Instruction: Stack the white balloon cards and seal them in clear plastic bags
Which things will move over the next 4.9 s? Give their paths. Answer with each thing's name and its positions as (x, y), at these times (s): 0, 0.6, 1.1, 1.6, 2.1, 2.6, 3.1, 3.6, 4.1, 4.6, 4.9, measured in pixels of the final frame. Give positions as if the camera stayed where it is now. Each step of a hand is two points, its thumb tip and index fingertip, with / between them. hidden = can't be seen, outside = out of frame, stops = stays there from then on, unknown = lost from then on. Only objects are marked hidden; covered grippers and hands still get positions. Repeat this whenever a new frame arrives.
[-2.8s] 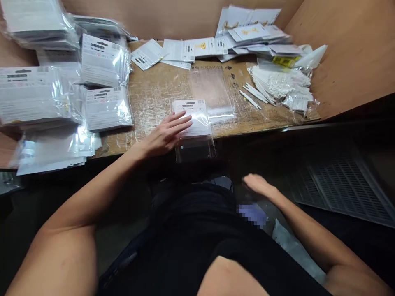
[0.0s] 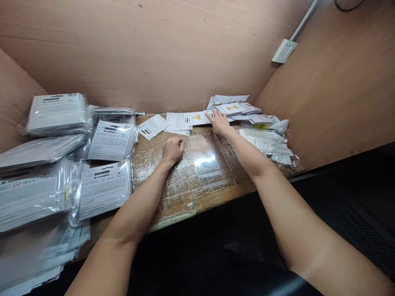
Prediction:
stack of white balloon cards: (202, 118) (212, 146) (218, 159) (195, 148) (212, 168) (137, 116) (197, 127) (209, 137) (226, 162) (240, 169) (222, 176)
left hand: (182, 143)/(183, 145) (204, 162)/(205, 143) (199, 151)/(199, 151) (192, 147)/(189, 142) (204, 165)/(205, 162) (137, 119)/(131, 117) (186, 135)/(185, 137) (200, 143)/(196, 139) unknown
right hand: (215, 126)/(206, 115) (223, 148)/(215, 142) (238, 163)/(231, 160) (218, 146)/(216, 138) (217, 151)/(218, 149) (180, 124)/(188, 123) (200, 111)/(206, 115) (209, 124)/(217, 122) (224, 166)/(225, 154) (227, 153)/(233, 148) (165, 126)/(177, 120)

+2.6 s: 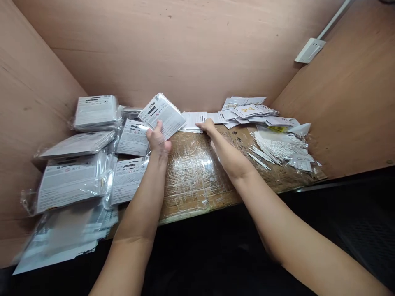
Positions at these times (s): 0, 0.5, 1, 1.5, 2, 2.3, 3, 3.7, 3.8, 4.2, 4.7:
stack of white balloon cards: (162, 116) (219, 129) (232, 139) (249, 165) (257, 172) (238, 177) stops
small bunch of white balloon cards: (172, 128) (172, 128) (172, 128) (172, 128) (172, 128) (172, 128) (190, 129) (186, 130) (195, 135) (197, 144) (204, 142)
left hand: (160, 119)/(155, 116) (205, 135)/(203, 137) (219, 144)/(213, 139) unknown
right hand: (196, 125)/(203, 123) (219, 112)/(224, 116) (227, 126)/(234, 124) (241, 168)/(241, 156) (242, 155)/(248, 151) (183, 125)/(194, 121) (200, 130)/(205, 129) (246, 119)/(244, 121) (238, 120)/(237, 122) (222, 124)/(220, 121) (215, 138)/(207, 137)

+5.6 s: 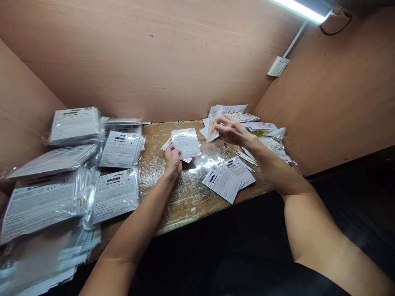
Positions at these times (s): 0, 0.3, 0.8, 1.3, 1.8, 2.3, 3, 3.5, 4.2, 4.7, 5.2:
stack of white balloon cards: (223, 183) (223, 183) (223, 183) (223, 183) (223, 183) (223, 183) (235, 178) (260, 164) (176, 190) (177, 189) (220, 293)
small bunch of white balloon cards: (184, 144) (190, 138) (191, 137) (176, 138) (168, 142) (174, 139) (204, 196) (206, 159) hidden hidden hidden
left hand: (181, 151)/(176, 145) (181, 142)/(182, 144) (183, 143)/(165, 128) (184, 144)/(181, 137) (167, 140)/(165, 137) (170, 141)/(171, 134) (210, 195)/(212, 185) (213, 163)/(204, 151) (180, 209)/(161, 183) (179, 211)/(162, 189) unknown
right hand: (217, 129)/(212, 132) (179, 154)/(176, 154) (197, 140)/(197, 132) (182, 150)/(177, 142) (202, 130)/(209, 119) (232, 135)/(233, 139) (230, 175)/(233, 170) (262, 170)/(263, 165) (186, 209)/(180, 177) (183, 208)/(183, 179) (230, 257)/(217, 263)

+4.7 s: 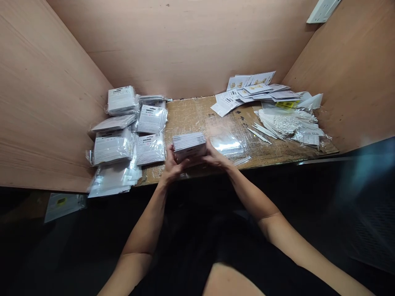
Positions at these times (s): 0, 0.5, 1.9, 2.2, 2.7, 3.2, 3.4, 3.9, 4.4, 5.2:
stack of white balloon cards: (189, 146) (217, 215) (251, 203) (253, 193) (254, 191) (255, 180) (252, 172) (240, 158) (206, 143) (203, 143)
clear plastic bag: (224, 137) (224, 137) (220, 156) (218, 163) (227, 166) (230, 143) (228, 133) (206, 100) (199, 132) (199, 142)
right hand: (194, 160)/(196, 141) (229, 199)/(219, 204) (256, 203)/(247, 197) (257, 195)/(253, 191) (257, 197)/(256, 194) (253, 188)/(250, 184) (251, 178)/(249, 172) (240, 162)/(242, 151) (210, 141)/(207, 127) (213, 149)/(210, 147)

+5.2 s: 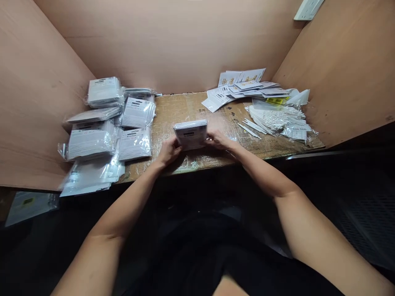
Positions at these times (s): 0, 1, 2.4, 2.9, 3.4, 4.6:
stack of white balloon cards: (191, 135) (197, 140) (194, 132) (198, 150) (195, 151) (167, 104)
clear plastic bag: (191, 138) (197, 144) (194, 137) (199, 160) (196, 156) (167, 104)
left hand: (185, 146)/(183, 143) (198, 136)/(201, 132) (203, 143)/(206, 130) (199, 166)/(208, 153) (188, 179)/(192, 174) (171, 110)/(158, 110)
right hand: (202, 143)/(199, 141) (201, 170)/(206, 157) (192, 160)/(191, 162) (251, 211)/(253, 213) (211, 175)/(206, 173) (212, 133)/(214, 131)

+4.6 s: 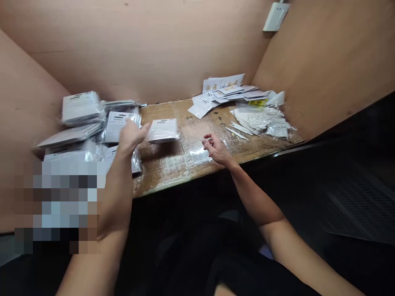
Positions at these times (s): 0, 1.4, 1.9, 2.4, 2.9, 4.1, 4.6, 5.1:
bunch of white balloon cards: (230, 92) (211, 109) (196, 132) (184, 115) (185, 111) (182, 124) (175, 113) (188, 115)
left hand: (158, 124)/(144, 125) (181, 115)/(183, 124) (194, 134)/(188, 131) (182, 119)/(180, 122) (178, 114)/(178, 113) (177, 124)/(180, 121) (178, 117)/(172, 104) unknown
right hand: (202, 142)/(203, 140) (219, 114)/(212, 111) (209, 137)/(202, 129) (182, 124)/(185, 123) (189, 120)/(189, 112) (192, 117)/(200, 118) (202, 109)/(203, 106) (188, 116)/(192, 104)

